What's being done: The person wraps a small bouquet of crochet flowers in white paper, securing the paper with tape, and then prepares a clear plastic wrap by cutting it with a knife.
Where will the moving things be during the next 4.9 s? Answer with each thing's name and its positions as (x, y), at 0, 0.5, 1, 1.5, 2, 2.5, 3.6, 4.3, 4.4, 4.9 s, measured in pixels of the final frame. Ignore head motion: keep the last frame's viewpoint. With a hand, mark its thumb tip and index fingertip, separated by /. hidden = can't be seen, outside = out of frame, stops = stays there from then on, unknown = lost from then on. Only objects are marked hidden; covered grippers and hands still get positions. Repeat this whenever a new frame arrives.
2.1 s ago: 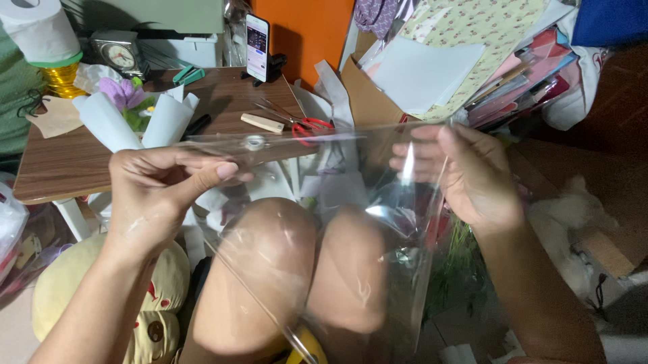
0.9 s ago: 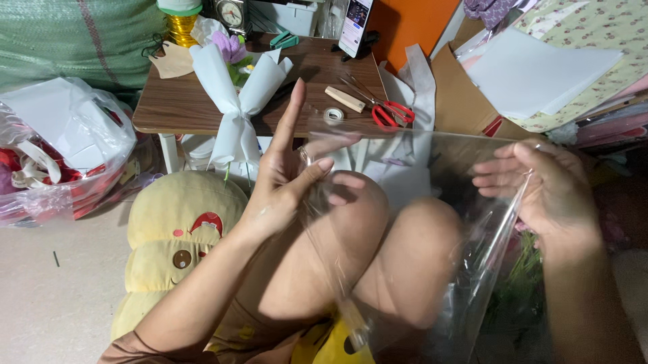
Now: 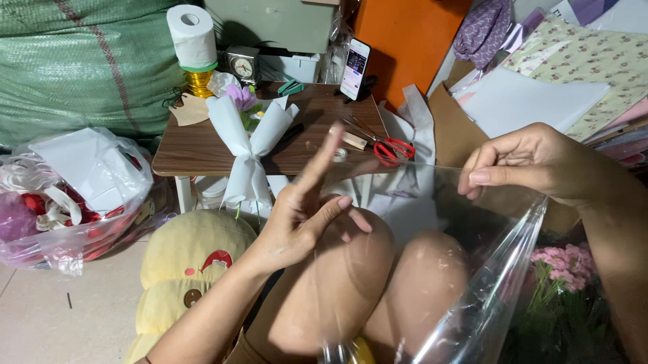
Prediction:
clear plastic wrap sheet: (425, 258) (405, 236) (377, 221) (317, 257) (302, 238) (310, 234) (305, 223) (319, 222) (322, 222) (325, 220)
knife with wooden handle: (355, 141) (355, 141) (355, 141) (355, 141) (355, 141) (355, 141) (362, 93) (437, 327) (439, 362) (392, 339)
left hand: (351, 199)/(337, 129) (347, 204)/(363, 178) (304, 193)/(310, 166) (264, 234)/(261, 205) (373, 284)/(341, 216) (366, 284)/(337, 210) (367, 270)/(339, 202) (370, 275)/(343, 206) stops
right hand: (476, 184)/(466, 191) (493, 167)/(491, 121) (444, 252)/(434, 250) (369, 256)/(367, 258) (354, 247)/(353, 248) (383, 244)/(382, 244) (365, 93)/(363, 76) outside/(428, 349) outside outside

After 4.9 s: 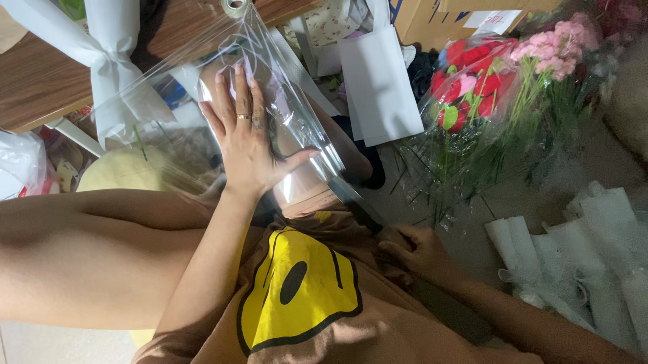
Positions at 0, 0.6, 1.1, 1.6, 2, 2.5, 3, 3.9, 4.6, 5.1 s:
clear plastic wrap sheet: (228, 111) (231, 111) (227, 111) (226, 111) (228, 113) (229, 112) (224, 134) (271, 120) (296, 149) (286, 144)
knife with wooden handle: (362, 210) (354, 198) (335, 156) (342, 168) (349, 169) (334, 129) outside (418, 36) (422, 107) (371, 100)
left hand: (319, 154)/(252, 77) (320, 154)/(251, 78) (321, 163)/(252, 79) (322, 165)/(250, 79) (325, 167)/(252, 80) (325, 172)/(254, 78) (326, 178)/(257, 81) (256, 193)/(225, 199) (232, 155)/(227, 154) (218, 158)/(217, 155)
right hand: (382, 246)/(399, 251) (370, 229)/(388, 234) (348, 188)/(355, 201) (359, 195)/(378, 207) (366, 194)/(378, 206) (348, 146)/(353, 159) outside/(324, 10) (371, 77)/(400, 60) (390, 137)/(393, 139) (357, 129)/(368, 128)

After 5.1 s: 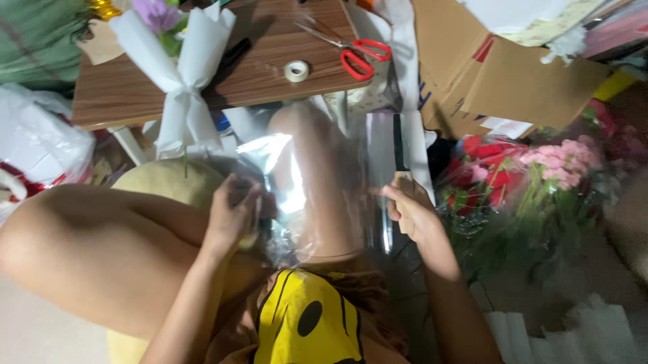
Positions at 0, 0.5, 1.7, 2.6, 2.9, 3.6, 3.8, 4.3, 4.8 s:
clear plastic wrap sheet: (319, 187) (319, 186) (324, 172) (336, 168) (337, 167) (336, 168) (335, 168) (331, 177) (326, 178)
knife with wooden handle: (400, 167) (411, 163) (414, 289) (384, 280) (376, 249) (379, 250) (382, 247) (390, 195) (437, 132)
left hand: (260, 186)/(259, 183) (267, 184)/(269, 189) (378, 239)/(357, 175) (382, 241)/(360, 176) (382, 241)/(361, 176) (380, 244)/(360, 176) (380, 244)/(360, 177) (381, 249)/(360, 178) (380, 253)/(358, 180)
right hand: (382, 188)/(392, 189) (386, 192)/(398, 183) (421, 307)/(421, 317) (391, 302)/(397, 317) (384, 268)/(388, 288) (388, 277)/(393, 293) (395, 272)/(400, 292) (397, 208)/(396, 232) (444, 146)/(431, 170)

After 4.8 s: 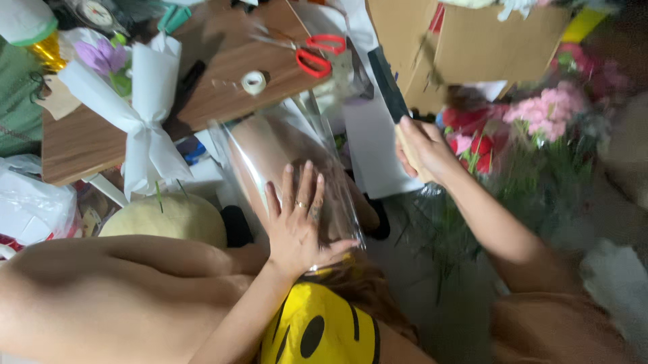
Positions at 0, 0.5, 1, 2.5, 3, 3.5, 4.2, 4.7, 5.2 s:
clear plastic wrap sheet: (289, 182) (295, 172) (300, 170) (302, 168) (302, 168) (306, 168) stops
knife with wooden handle: (397, 109) (395, 288) (383, 281) (380, 272) (379, 284) (385, 287) (374, 265) (365, 242) (363, 237)
right hand: (407, 122)/(400, 150) (415, 302)/(432, 325) (402, 294)/(412, 316) (397, 287)/(409, 306) (397, 296)/(411, 317) (402, 300)/(419, 320) (391, 280)/(400, 297) (379, 259)/(387, 282) (382, 259)/(394, 280)

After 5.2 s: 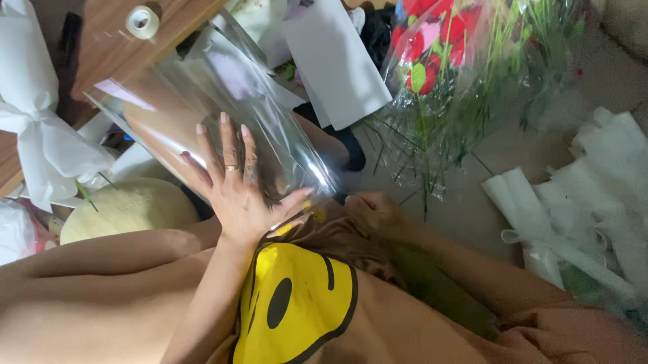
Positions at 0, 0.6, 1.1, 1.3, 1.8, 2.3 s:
clear plastic wrap sheet: (218, 121) (216, 134) (212, 142) (212, 147) (223, 141) (217, 135)
knife with wooden handle: (324, 182) (324, 159) (289, 87) (283, 11) (309, 94) (323, 76)
left hand: (316, 189)/(245, 128) (314, 193)/(244, 126) (315, 198)/(246, 129) (315, 198)/(244, 130) (311, 197)/(237, 130) (298, 215)/(211, 137)
right hand: (349, 200)/(367, 218) (344, 177)/(358, 196) (303, 82)/(317, 116) (292, 21)/(310, 69) (295, 147)/(296, 130) (297, 130)/(303, 127)

